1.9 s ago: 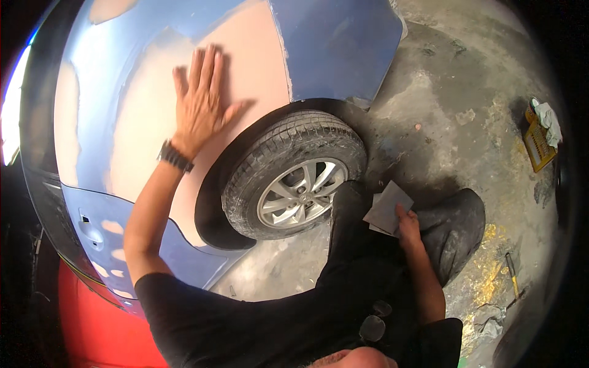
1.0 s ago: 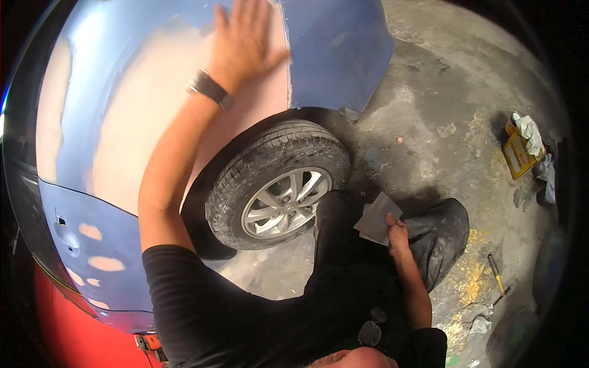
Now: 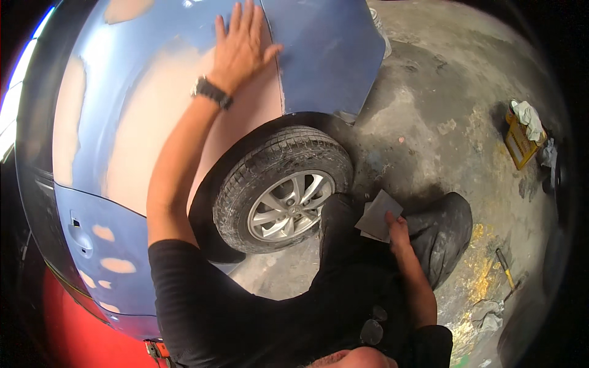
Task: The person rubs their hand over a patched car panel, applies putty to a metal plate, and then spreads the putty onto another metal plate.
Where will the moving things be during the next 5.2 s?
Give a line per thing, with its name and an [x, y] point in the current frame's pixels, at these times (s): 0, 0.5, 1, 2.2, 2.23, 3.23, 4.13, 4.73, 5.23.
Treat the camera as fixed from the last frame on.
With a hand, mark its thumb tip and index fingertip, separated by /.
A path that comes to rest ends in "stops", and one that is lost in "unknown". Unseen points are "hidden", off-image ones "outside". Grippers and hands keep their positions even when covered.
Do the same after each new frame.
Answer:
metal putty spreader plate: [377, 219] [378, 220] [377, 222] [380, 220] [380, 220] [386, 218] [383, 221] [390, 219] [391, 216]
metal putty spreader plate: [380, 213] [380, 215] [380, 216] [383, 214] [382, 215] [387, 212] [385, 216] [390, 213] [392, 211]
left hand: [281, 45]/[261, 7] [297, 82]/[277, 40] [304, 163]/[303, 120] [303, 128]/[297, 81] [302, 137]/[299, 90] [223, 162]/[210, 118] [281, 108]/[278, 59] [212, 169]/[191, 129] [358, 197]/[358, 166]
right hand: [388, 212]/[384, 213] [388, 213]/[383, 215] [387, 214]/[381, 216] [390, 213]/[384, 216] [389, 213]/[384, 216] [393, 206]/[396, 212] [391, 213]/[392, 222] [396, 208]/[398, 212] [398, 206]/[398, 210]

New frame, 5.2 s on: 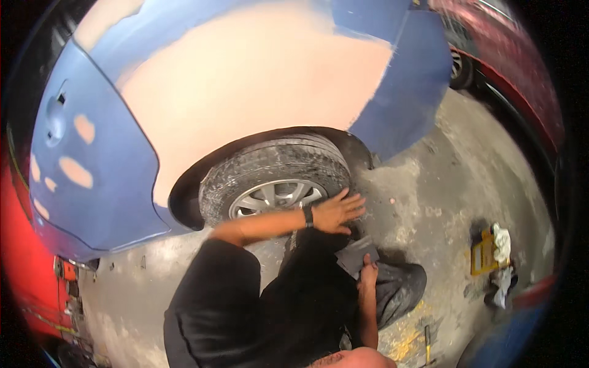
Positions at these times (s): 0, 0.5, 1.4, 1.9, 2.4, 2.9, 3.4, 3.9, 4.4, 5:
metal putty spreader plate: [356, 259] [360, 257] [360, 257] [347, 248] [337, 226] [355, 211] [316, 226] [301, 258] [272, 268] [208, 284]
metal putty spreader plate: [359, 255] [362, 253] [362, 253] [357, 249] [391, 239] [371, 249] [346, 247] [406, 264] [404, 283] [394, 360]
left hand: [344, 230]/[359, 205] [265, 193]/[252, 156] [332, 243]/[332, 228] [323, 243]/[330, 244] [327, 226]/[329, 222] [347, 213]/[347, 215] [351, 230]/[355, 230] [299, 247]/[295, 235] [298, 267]/[293, 254] [214, 262]/[216, 265]
right hand: [367, 254]/[364, 256] [370, 252]/[365, 251] [370, 253]/[364, 256] [368, 248]/[363, 247] [402, 240]/[396, 237] [385, 245]/[379, 245] [358, 261]/[364, 248] [409, 269]/[405, 270] [402, 289]/[400, 296] [395, 358]/[385, 361]

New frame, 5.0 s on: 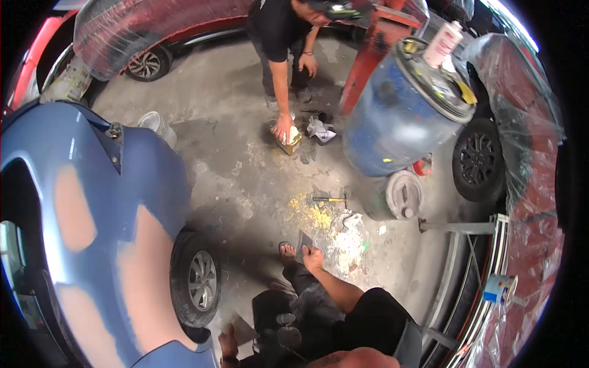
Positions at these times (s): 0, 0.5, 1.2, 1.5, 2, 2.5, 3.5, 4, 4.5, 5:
metal putty spreader plate: [241, 329] [297, 343] [399, 345] [369, 363] outside outside [438, 311] [412, 331] [429, 323] [470, 306]
metal putty spreader plate: [305, 247] [387, 318] [410, 316] [384, 353] outside outside [441, 299] [420, 314] [443, 301] [480, 288]
left hand: [230, 325]/[232, 325] [282, 346]/[280, 343] [387, 355]/[394, 343] outside/[374, 357] outside outside [438, 312]/[435, 310] [406, 329]/[408, 326] [430, 317]/[431, 312] [474, 303]/[471, 298]
right hand: [302, 247]/[304, 251] [389, 315]/[389, 318] [416, 319]/[400, 316] [382, 352]/[367, 352] outside [415, 312]/[414, 311] [456, 318]/[445, 315] [442, 345]/[426, 346] [478, 338]/[472, 335] [519, 292]/[517, 290]

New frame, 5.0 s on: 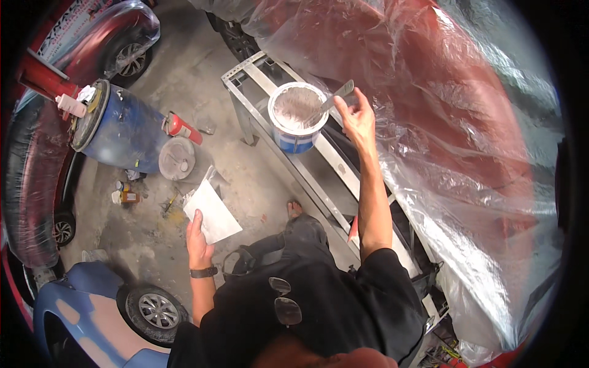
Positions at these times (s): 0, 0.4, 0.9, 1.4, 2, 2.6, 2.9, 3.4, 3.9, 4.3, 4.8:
metal putty spreader plate: [213, 213] [202, 210] [244, 133] [253, 119] [253, 116] [267, 81] [293, 86] [286, 86] [290, 81] [235, 94] [212, 146]
metal putty spreader plate: [202, 189] [193, 187] [241, 115] [251, 104] [252, 101] [254, 68] [292, 66] [297, 76] [301, 61] [249, 71] [211, 118]
long metal stirring stick: [333, 99] [326, 91] [323, 91] [327, 108] [337, 121] [388, 102] [373, 107] [328, 129] [399, 81] [349, 93] [336, 107]
left hand: [197, 212]/[203, 206] [187, 206]/[195, 200] [229, 129]/[242, 123] [239, 116]/[249, 110] [238, 116]/[252, 112] [257, 75]/[268, 77] [280, 71]/[292, 77] [283, 66]/[291, 74] [275, 68]/[293, 72] [222, 92]/[237, 87] [190, 138]/[203, 131]
right hand: [338, 101]/[353, 97] [327, 90]/[329, 91] [326, 94]/[326, 92] [337, 103]/[332, 108] [368, 116]/[358, 119] [459, 125]/[447, 117] [437, 131]/[427, 123] [358, 207]/[355, 177] [489, 155]/[482, 130] [394, 94]/[385, 90] [391, 146]/[394, 147]

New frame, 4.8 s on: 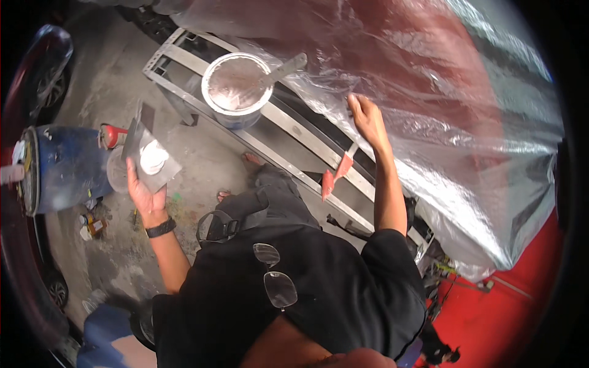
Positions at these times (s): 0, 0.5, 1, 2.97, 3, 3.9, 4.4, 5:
metal putty spreader plate: [154, 159] [203, 177] [282, 170] hidden hidden [345, 181] stops
metal putty spreader plate: [142, 127] [200, 125] [350, 169] [382, 213] [384, 215] [376, 218] [354, 204] [371, 208]
cut red hardener tube: [327, 184] [327, 184] [327, 184] [344, 176] [348, 176] [371, 187] [365, 173] [363, 166]
left hand: [128, 160]/[139, 145] [173, 161]/[185, 154] [275, 157]/[280, 159] [339, 156]/[336, 157] [343, 157]/[340, 158] [378, 172]/[372, 165] [366, 162]/[362, 154] [353, 141]/[355, 145]
right hand: [347, 101]/[349, 99] [302, 185]/[297, 181] [366, 180]/[359, 172] [388, 214]/[391, 212] [389, 216]/[392, 214] [384, 215]/[387, 210] [366, 201]/[364, 186] [383, 204]/[382, 191]

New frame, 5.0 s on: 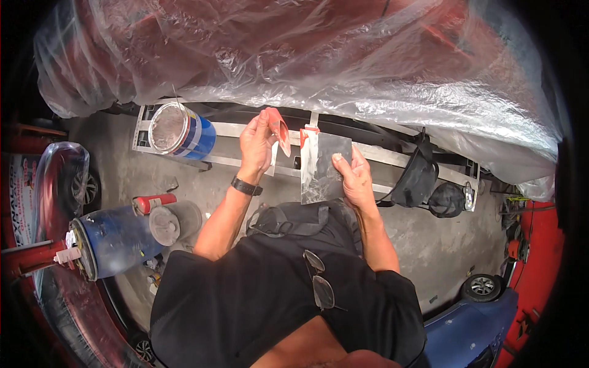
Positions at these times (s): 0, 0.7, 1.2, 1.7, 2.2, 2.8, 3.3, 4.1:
metal putty spreader plate: [271, 160] [271, 160] [271, 160] [271, 160] [265, 151] [224, 175] [170, 300] [148, 355]
metal putty spreader plate: [325, 167] [331, 167] [374, 164] [373, 171] [357, 163] [339, 144] [184, 203] [140, 314]
cut red hardener tube: [279, 130] [295, 131] [294, 160] [297, 153] [295, 158] [295, 158] hidden hidden
left hand: [262, 114]/[274, 114] [291, 115]/[286, 107] [295, 147]/[290, 148] [292, 146]/[287, 144] [249, 149]/[245, 150] [232, 170]/[235, 167] [182, 264]/[184, 250] [166, 349]/[159, 340]
right hand: [335, 156]/[332, 143] [339, 152]/[333, 141] [382, 155]/[379, 145] [381, 165]/[378, 154] [365, 151]/[360, 140] [350, 132]/[342, 124] [182, 201]/[178, 192] [144, 300]/[146, 319]

